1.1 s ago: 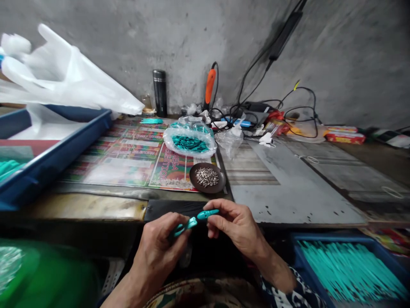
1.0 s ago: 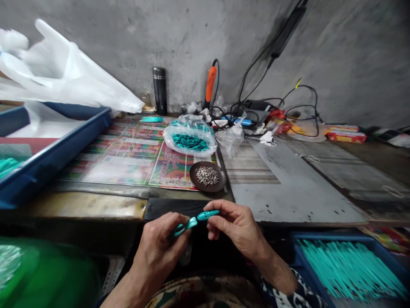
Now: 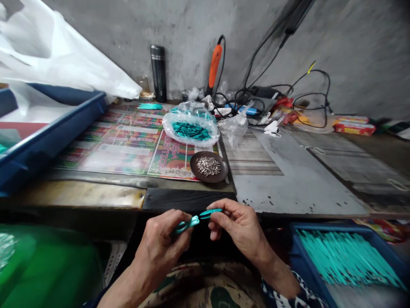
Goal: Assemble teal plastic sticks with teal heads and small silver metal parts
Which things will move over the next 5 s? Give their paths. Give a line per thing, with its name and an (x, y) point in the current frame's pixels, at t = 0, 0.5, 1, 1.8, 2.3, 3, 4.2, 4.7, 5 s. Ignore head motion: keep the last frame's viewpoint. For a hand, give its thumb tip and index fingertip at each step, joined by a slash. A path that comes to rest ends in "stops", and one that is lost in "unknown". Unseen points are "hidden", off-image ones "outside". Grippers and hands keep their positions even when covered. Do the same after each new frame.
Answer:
pair of teal plastic sticks: (186, 226) (186, 228) (187, 228) (190, 233) (191, 239) (189, 244) (191, 237) (179, 212) (175, 210)
teal plastic head: (211, 212) (210, 216) (211, 217) (211, 222) (206, 232) (204, 238) (203, 232) (193, 204) (188, 202)
left hand: (189, 224)/(192, 230) (190, 227)/(194, 232) (189, 228)/(194, 233) (194, 236)/(199, 239) (198, 242)/(200, 242) (195, 243)/(197, 243) (195, 233)/(197, 232) (183, 207)/(186, 207) (180, 205)/(182, 206)
right hand: (210, 211)/(208, 211) (212, 207)/(212, 220) (211, 207)/(214, 222) (210, 223)/(205, 220) (203, 237)/(200, 232) (202, 238)/(198, 238) (201, 235)/(197, 230) (217, 179)/(213, 177) (215, 180)/(212, 173)

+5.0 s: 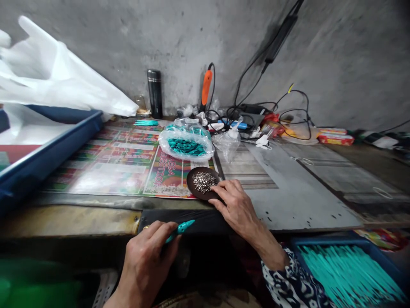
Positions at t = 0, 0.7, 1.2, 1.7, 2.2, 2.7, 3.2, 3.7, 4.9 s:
pair of teal plastic sticks: (172, 235) (175, 240) (175, 246) (191, 246) (191, 251) (193, 246) (195, 242) (196, 237) (178, 244)
teal plastic head: (186, 225) (189, 229) (190, 235) (194, 245) (197, 249) (196, 248) (199, 244) (205, 234) (193, 235)
small silver metal pin: hidden hidden (210, 206) hidden hidden hidden hidden hidden (199, 229)
left hand: (178, 229)/(179, 229) (179, 234)/(182, 233) (180, 240)/(183, 240) (188, 247)/(190, 247) (189, 251)/(193, 250) (187, 252)/(190, 258) (191, 250)/(197, 249) (191, 239)/(197, 237) (185, 241)/(187, 241)
right hand: (211, 198)/(209, 190) (213, 198)/(209, 197) (213, 203)/(212, 208) (199, 239)/(198, 248) (201, 239)/(202, 250) (202, 244)/(199, 253) (200, 243)/(200, 246) (206, 218)/(201, 219) (204, 225)/(203, 233)

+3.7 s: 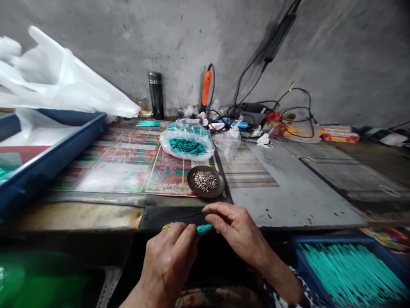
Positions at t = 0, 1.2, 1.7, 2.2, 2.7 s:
pair of teal plastic sticks: (196, 232) (179, 239) (184, 243) (188, 238) (186, 221)
teal plastic head: (204, 228) (193, 230) (194, 236) (195, 232) (192, 217)
left hand: (191, 233)/(196, 232) (185, 236)/(188, 236) (189, 238)/(191, 243) (189, 235)/(192, 238) (183, 223)/(185, 222)
right hand: (205, 214)/(201, 215) (204, 220)/(202, 228) (199, 230)/(199, 238) (201, 233)/(195, 235) (202, 226)/(195, 218)

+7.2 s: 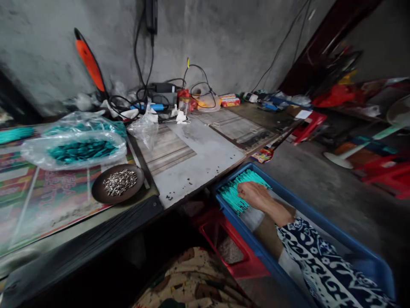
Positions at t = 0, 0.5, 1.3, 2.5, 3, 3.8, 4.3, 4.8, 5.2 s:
teal plastic stick: hidden hidden (105, 217) (82, 273) (77, 276) (19, 221) (4, 199) (60, 231) (61, 234)
teal plastic stick: hidden hidden (171, 204) (97, 263) (94, 264) (38, 213) (5, 198) (71, 225) (75, 227)
right hand: (242, 193)/(242, 197) (243, 194)/(242, 198) (168, 202)/(171, 206) (84, 271)/(78, 243) (80, 274)/(77, 245) (11, 224)/(3, 199) outside (61, 235)/(47, 214) (63, 236)/(53, 217)

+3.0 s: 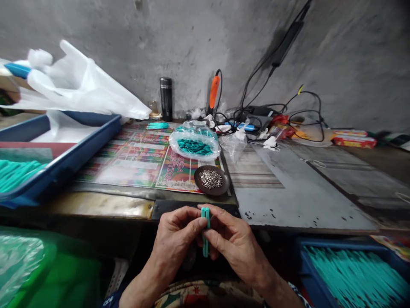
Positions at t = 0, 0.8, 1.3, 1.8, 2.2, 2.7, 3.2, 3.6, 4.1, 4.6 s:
teal plastic stick: (204, 229) (201, 180) (198, 165) (194, 194) (194, 196) (195, 170) (189, 212) (196, 192) (178, 198) (172, 197)
teal plastic stick: (207, 229) (204, 180) (201, 165) (197, 194) (197, 196) (198, 171) (191, 213) (198, 192) (179, 200) (174, 199)
left hand: (215, 223)/(210, 222) (210, 167)/(205, 171) (207, 154)/(202, 159) (200, 190)/(197, 190) (201, 193)/(198, 191) (205, 160)/(200, 165) (201, 196)/(198, 201) (200, 197)/(201, 192) (183, 198)/(186, 198) (177, 197)/(180, 196)
right hand: (202, 229)/(195, 208) (198, 179)/(191, 164) (194, 166)/(188, 153) (192, 197)/(188, 180) (192, 198)/(188, 183) (191, 170)/(188, 155) (197, 192)/(194, 192) (195, 191)/(196, 191) (205, 151)/(200, 153) (206, 153)/(198, 150)

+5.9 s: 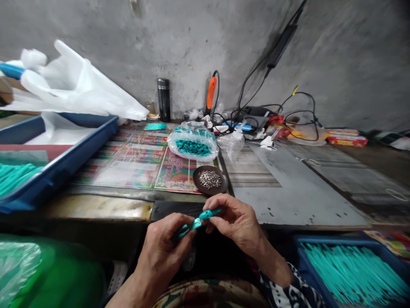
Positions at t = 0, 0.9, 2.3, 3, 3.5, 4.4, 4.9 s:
teal plastic stick: (186, 228) (189, 239) (193, 248) (178, 220) (180, 221) (181, 230) (181, 231)
teal plastic stick: (188, 231) (190, 241) (194, 250) (179, 221) (181, 223) (182, 231) (181, 233)
teal plastic head: (209, 213) (204, 231) (206, 243) (191, 212) (192, 213) (194, 221) (194, 222)
small silver metal pin: hidden hidden hidden hidden hidden (214, 196) (207, 209)
left hand: (192, 228)/(197, 229) (193, 240)/(198, 240) (196, 244)/(200, 244) (183, 215)/(186, 216) (185, 216)/(188, 217) (183, 227)/(187, 226) (183, 228)/(187, 227)
right hand: (208, 220)/(208, 211) (201, 235)/(198, 230) (203, 245)/(199, 242) (211, 195)/(211, 186) (213, 194)/(212, 188) (216, 195)/(215, 197) (210, 209)/(208, 207)

